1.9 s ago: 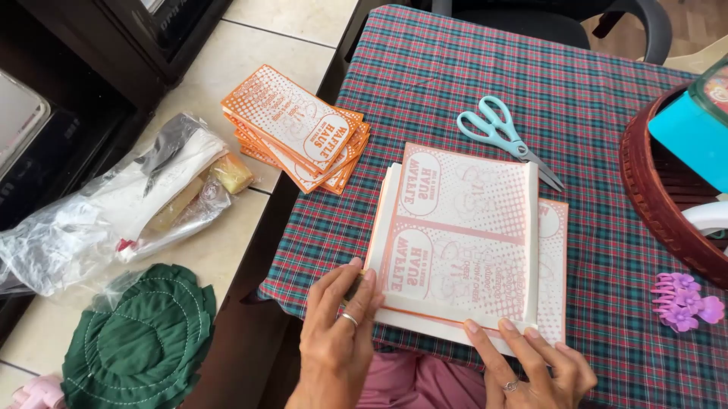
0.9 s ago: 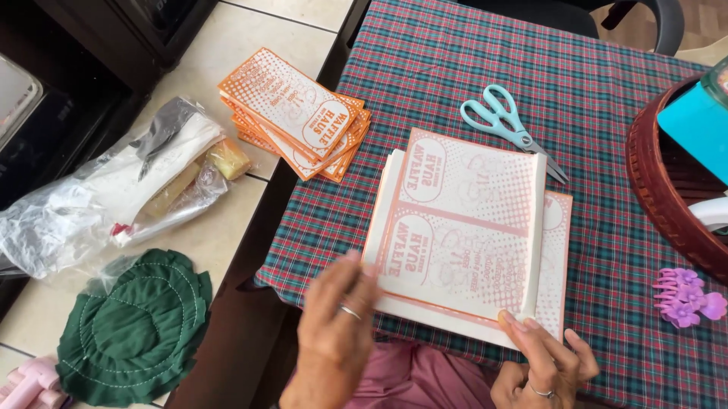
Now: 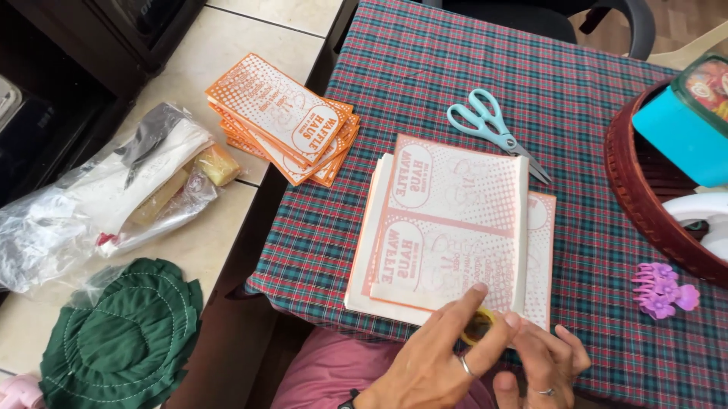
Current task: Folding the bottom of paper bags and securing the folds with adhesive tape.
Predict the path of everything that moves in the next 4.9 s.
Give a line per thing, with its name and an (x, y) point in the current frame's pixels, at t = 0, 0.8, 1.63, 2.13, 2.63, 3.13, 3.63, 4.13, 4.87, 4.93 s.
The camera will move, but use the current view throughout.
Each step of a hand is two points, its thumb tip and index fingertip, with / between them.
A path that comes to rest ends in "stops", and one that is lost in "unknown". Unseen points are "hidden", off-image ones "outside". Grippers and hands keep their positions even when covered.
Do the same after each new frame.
orange and white Waffle Haus paper bag: (450, 225) (459, 228) (457, 240) (460, 299) (454, 322) (435, 372) (435, 376) (437, 377) (441, 376) (449, 382)
small yellow tape roll: (479, 327) (594, 335) (618, 332) (635, 341) stops
left hand: (483, 345)/(509, 325) (472, 340)/(452, 304) (515, 356)/(519, 341) (528, 387)/(525, 403) (515, 379)/(507, 377) (505, 363)/(510, 325) (506, 357)/(513, 339) (498, 356)/(507, 341) (479, 347)/(477, 343) (476, 347)/(473, 344)
right hand: (504, 374)/(512, 329) (572, 336)/(594, 328) (595, 329)/(613, 323) (578, 360)/(553, 357) (542, 371)/(542, 345) (515, 366)/(514, 344) (504, 371)/(504, 354) (503, 379)/(503, 355) outside/(523, 375) outside/(526, 390)

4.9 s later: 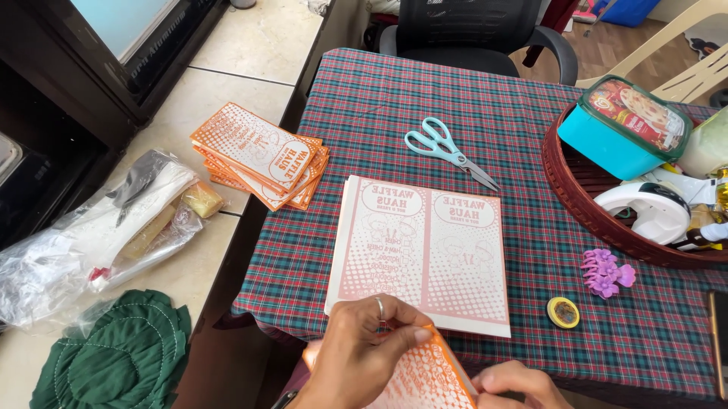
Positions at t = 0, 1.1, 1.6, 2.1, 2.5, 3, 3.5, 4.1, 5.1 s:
orange and white Waffle Haus paper bag: (415, 373) (417, 371) (420, 372) (419, 372) (419, 374) (486, 266) (424, 245) stops
left hand: (429, 332)/(428, 330) (421, 333)/(416, 333) (422, 335)/(419, 336) (425, 336)/(422, 332) (428, 345)/(424, 335) (493, 356)/(530, 340) (391, 309)/(402, 306) (401, 308)/(398, 308) (409, 296)/(407, 295)
right hand: outside/(488, 375) (477, 395)/(473, 378) (480, 388)/(489, 353) (480, 385)/(486, 363) (479, 383)/(484, 363) (588, 356)/(605, 323) (461, 312)/(456, 310) (460, 314)/(456, 310) (511, 309)/(513, 299)

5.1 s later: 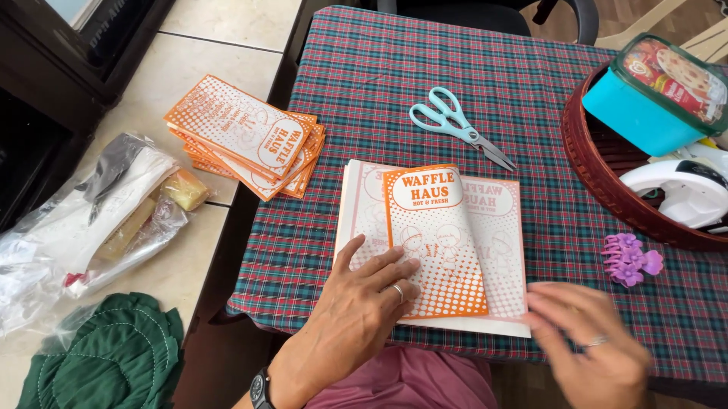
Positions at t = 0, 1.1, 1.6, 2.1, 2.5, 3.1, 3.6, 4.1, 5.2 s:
small yellow tape roll: (583, 306) (583, 306) (596, 297) (466, 301) (466, 300) (503, 298) (473, 264) (465, 241) (480, 310)
left hand: (413, 297)/(411, 295) (410, 294)/(406, 299) (412, 300)/(406, 299) (415, 306)/(413, 295) (417, 305)/(411, 297) (416, 305)/(412, 296) (406, 309)/(436, 301) (412, 309)/(423, 280) (411, 310)/(419, 261)
right hand: (527, 309)/(530, 299) (508, 304)/(489, 302) (571, 301)/(587, 288) (456, 316)/(458, 300) (465, 313)/(474, 298) (488, 313)/(499, 300) (460, 281)/(468, 261) (454, 258)/(460, 239) (476, 326)/(488, 310)

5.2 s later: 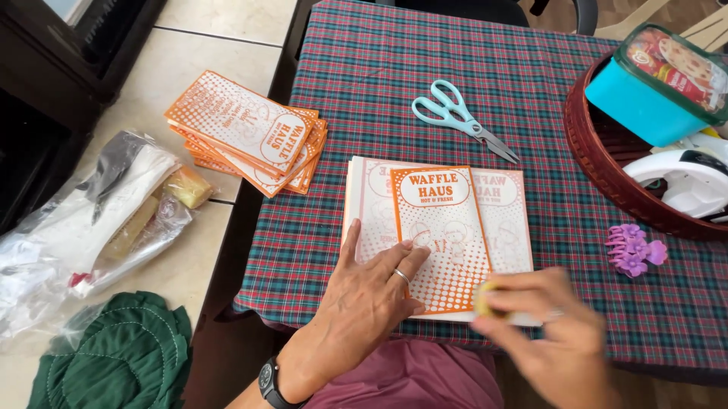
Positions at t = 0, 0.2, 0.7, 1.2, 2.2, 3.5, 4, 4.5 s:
orange and white Waffle Haus paper bag: (441, 240) (442, 245) (432, 287) (232, 91) (247, 117) stops
small yellow tape roll: (489, 301) (506, 309) (605, 298) stops
two-panel Waffle Haus paper sheet: (504, 227) (504, 227) (504, 227) (504, 227) (504, 227) (441, 214) (445, 230) (451, 222)
left hand: (418, 303)/(426, 254) (415, 305)/(430, 268) (432, 348)/(435, 344) (157, 72)/(170, 114) (366, 333)/(353, 290) (368, 316)/(359, 297) (428, 320)/(415, 301) (446, 306)/(430, 301)
right hand: (484, 318)/(495, 302) (488, 326)/(499, 312) (585, 287)/(607, 283) (579, 283)/(602, 286) (526, 343)/(541, 285) (528, 317)/(532, 299) stops

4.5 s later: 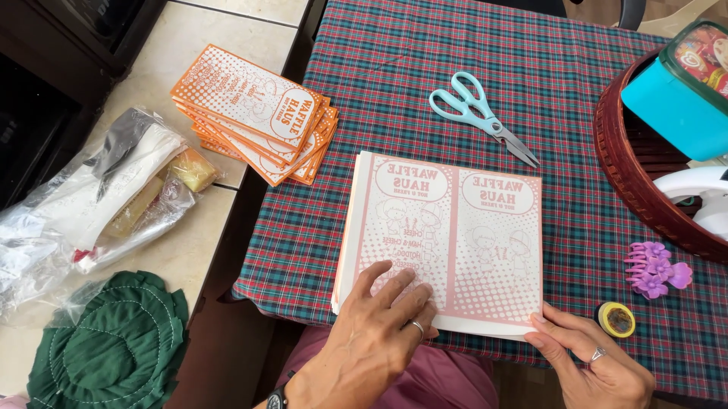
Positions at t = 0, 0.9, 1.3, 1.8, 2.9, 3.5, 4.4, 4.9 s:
two-panel Waffle Haus paper sheet: (448, 243) (451, 241) (443, 240) (440, 241) (415, 249) (417, 248) (415, 234) (416, 226)
left hand: (442, 317)/(426, 310) (431, 305)/(424, 315) (448, 320)/(426, 308) (416, 293)/(421, 309) (353, 324)/(343, 288) (352, 315)/(347, 308) (357, 296)/(349, 303) (357, 295)/(347, 301)
right hand: (529, 332)/(536, 318) (495, 337)/(510, 317) (472, 316)/(473, 310) (464, 316)/(470, 310) (438, 320)/(443, 316) (442, 325)/(443, 317) (451, 316)/(455, 312) (452, 316)/(456, 311)

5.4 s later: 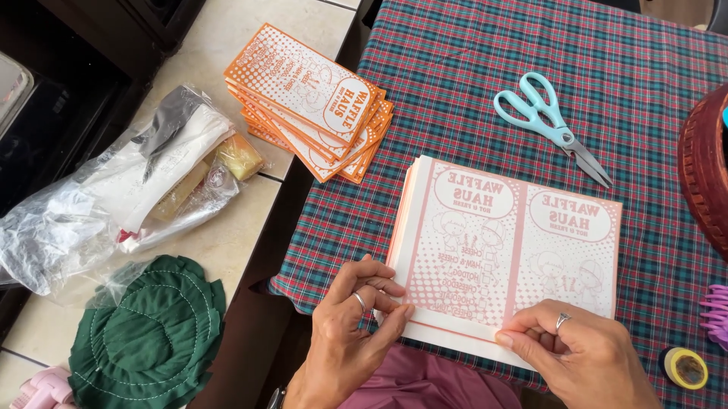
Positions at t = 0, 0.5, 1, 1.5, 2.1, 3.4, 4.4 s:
left hand: (407, 307)/(393, 318) (410, 306)/(398, 314) (394, 305)/(406, 315) (422, 359)/(435, 323) (437, 354)/(469, 333) (446, 355)/(519, 343) (434, 345)/(521, 346)
right hand: (506, 338)/(507, 333) (505, 340)/(508, 335) (504, 340)/(508, 334) (500, 338)/(510, 338) (501, 339)/(512, 337) (557, 358)/(563, 355) (569, 360)/(573, 349)

